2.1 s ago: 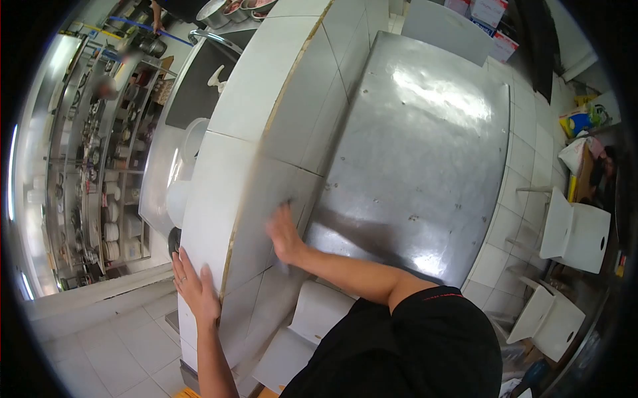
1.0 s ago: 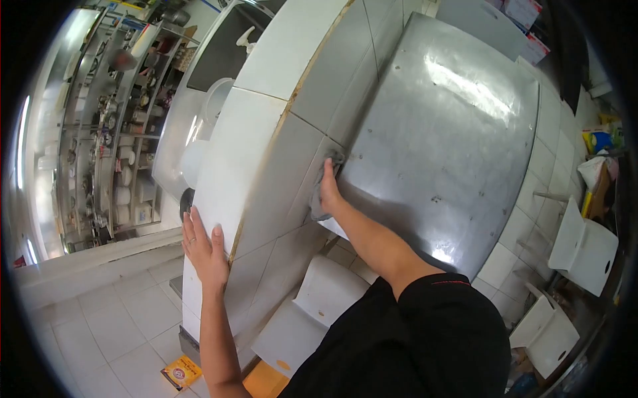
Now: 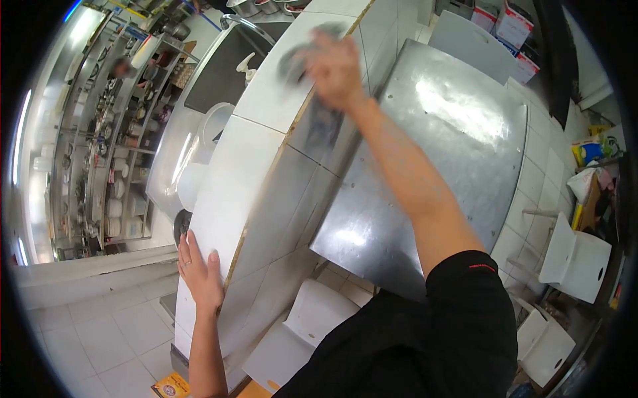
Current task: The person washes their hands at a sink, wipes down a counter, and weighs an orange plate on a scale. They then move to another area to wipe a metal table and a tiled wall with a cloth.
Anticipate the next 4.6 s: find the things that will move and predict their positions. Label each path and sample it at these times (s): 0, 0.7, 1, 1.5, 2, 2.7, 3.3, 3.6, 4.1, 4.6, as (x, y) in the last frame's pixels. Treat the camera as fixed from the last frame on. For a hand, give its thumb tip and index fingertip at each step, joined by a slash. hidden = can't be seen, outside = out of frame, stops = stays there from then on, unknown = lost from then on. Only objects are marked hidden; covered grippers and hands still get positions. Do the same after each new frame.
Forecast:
gray cleaning cloth: (314, 65) (287, 212) (344, 141) (446, 247) (469, 270) (456, 248) (345, 55) (387, 24) (348, 109) (373, 102)
stainless steel table: (434, 164) (434, 164) (434, 164) (436, 169) (436, 165) (458, 174) (452, 179) stops
left hand: (213, 253)/(189, 233) (213, 254)/(191, 233) (212, 253)/(191, 231) (350, 249)/(340, 223) (357, 224)/(328, 196) (407, 179)/(398, 147) (312, 72)/(294, 50) (315, 72)/(295, 49) (311, 74)/(294, 46) (315, 66)/(298, 44)
right hand: (310, 67)/(301, 57) (264, 201)/(273, 189) (344, 149)/(347, 135) (445, 267)/(456, 249) (471, 280)/(474, 281) (463, 250)/(477, 243) (323, 80)/(324, 63) (377, 17)/(379, 20) (320, 127)/(339, 100) (373, 89)/(369, 91)

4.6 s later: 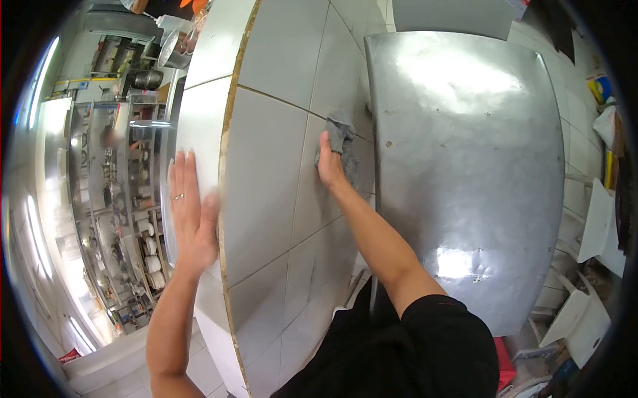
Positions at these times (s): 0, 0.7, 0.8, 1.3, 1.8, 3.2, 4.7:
gray cleaning cloth: (340, 141) (345, 181) (340, 204) (334, 213) (317, 281) (321, 270) (314, 295)
left hand: (213, 193)/(191, 155) (212, 190)/(191, 152) (212, 191)/(190, 152) (210, 189)/(191, 151) (211, 185)/(191, 148) (240, 327)/(202, 304) unknown
right hand: (330, 132)/(334, 121) (326, 198)/(326, 193) (326, 196)/(326, 196) (321, 205)/(328, 207) (304, 287)/(313, 288) (315, 282)/(317, 272) (310, 299)/(317, 298)

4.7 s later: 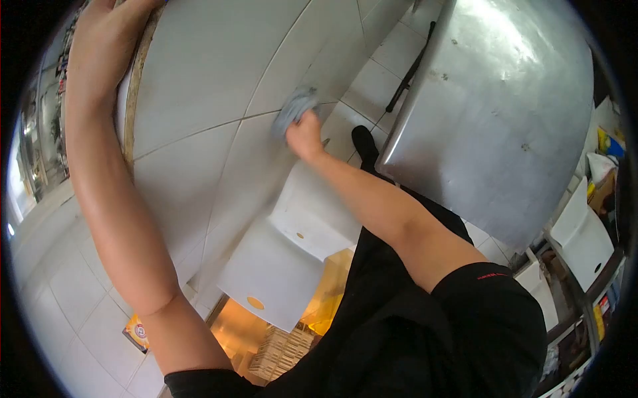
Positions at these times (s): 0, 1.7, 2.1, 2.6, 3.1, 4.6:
gray cleaning cloth: (295, 110) (284, 151) (290, 127) (346, 36) (374, 10) (176, 81)
right hand: (287, 113)/(296, 117) (285, 127)/(292, 123) (292, 103)/(302, 99) (357, 3)/(345, 5) (367, 1)/(351, 2) (189, 131)/(162, 98)

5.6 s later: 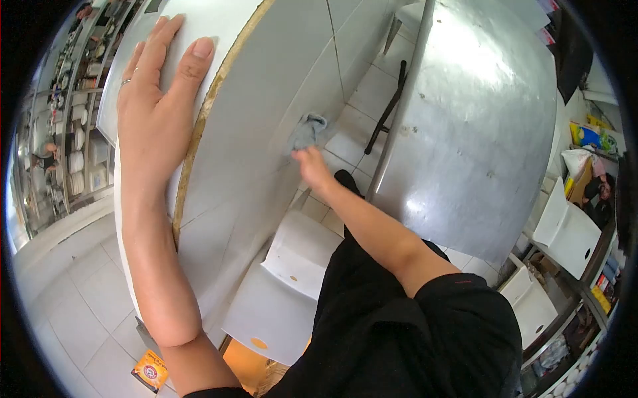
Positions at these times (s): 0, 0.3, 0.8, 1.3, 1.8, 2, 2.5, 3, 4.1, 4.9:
gray cleaning cloth: (307, 133) (312, 124) (331, 84) (317, 124) (291, 168) (313, 147) (287, 167) (279, 184) (289, 169) (288, 175)
right hand: (298, 144)/(299, 150) (291, 145)/(292, 134) (305, 107)/(302, 99) (319, 104)/(306, 108) (297, 167)/(276, 176) (302, 160)/(288, 172) (301, 164)/(281, 180) (292, 175)/(278, 184) (295, 156)/(281, 165) (311, 160)/(283, 167)

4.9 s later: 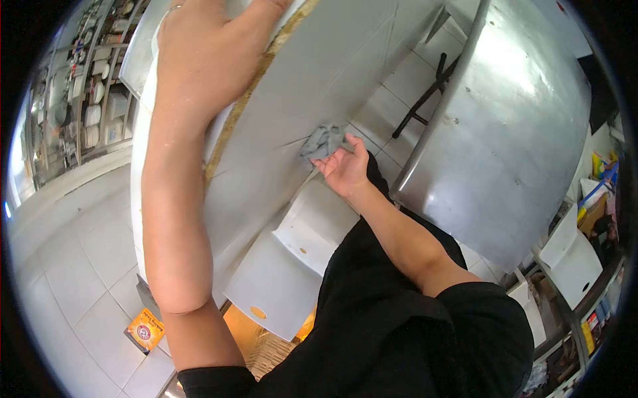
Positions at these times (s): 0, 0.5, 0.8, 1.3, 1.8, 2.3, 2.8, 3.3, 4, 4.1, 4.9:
gray cleaning cloth: (323, 143) (323, 134) (325, 133) (360, 100) (360, 107) (362, 91) (414, 48) (437, 20) (456, 2) (452, 9) outside
right hand: (349, 132)/(318, 134) (341, 124)/(319, 128) (331, 131)/(318, 132) (340, 95)/(351, 85) (357, 95)/(343, 99) (384, 63)/(367, 63) (418, 35)/(395, 33) (445, 2)/(422, 3) outside (429, 5)/(416, 6) outside

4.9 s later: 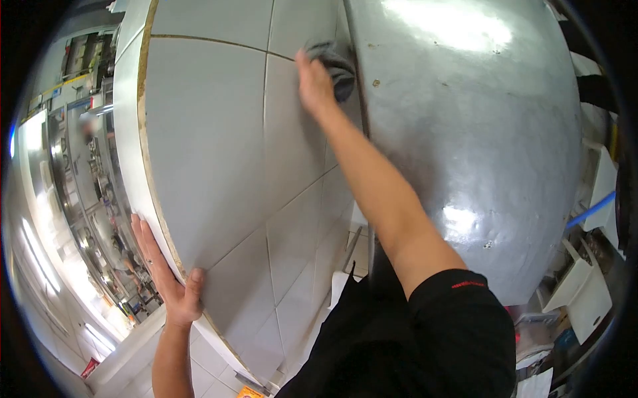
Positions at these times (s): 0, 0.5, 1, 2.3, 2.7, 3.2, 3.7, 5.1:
gray cleaning cloth: (334, 70) (329, 131) (308, 165) (314, 48) (320, 11) (337, 43) outside outside
right hand: (294, 61)/(301, 77) (286, 156)/(298, 166) (249, 191)/(263, 167) (299, 6)/(300, 10) outside/(273, 3) (299, 3)/(312, 20) outside outside

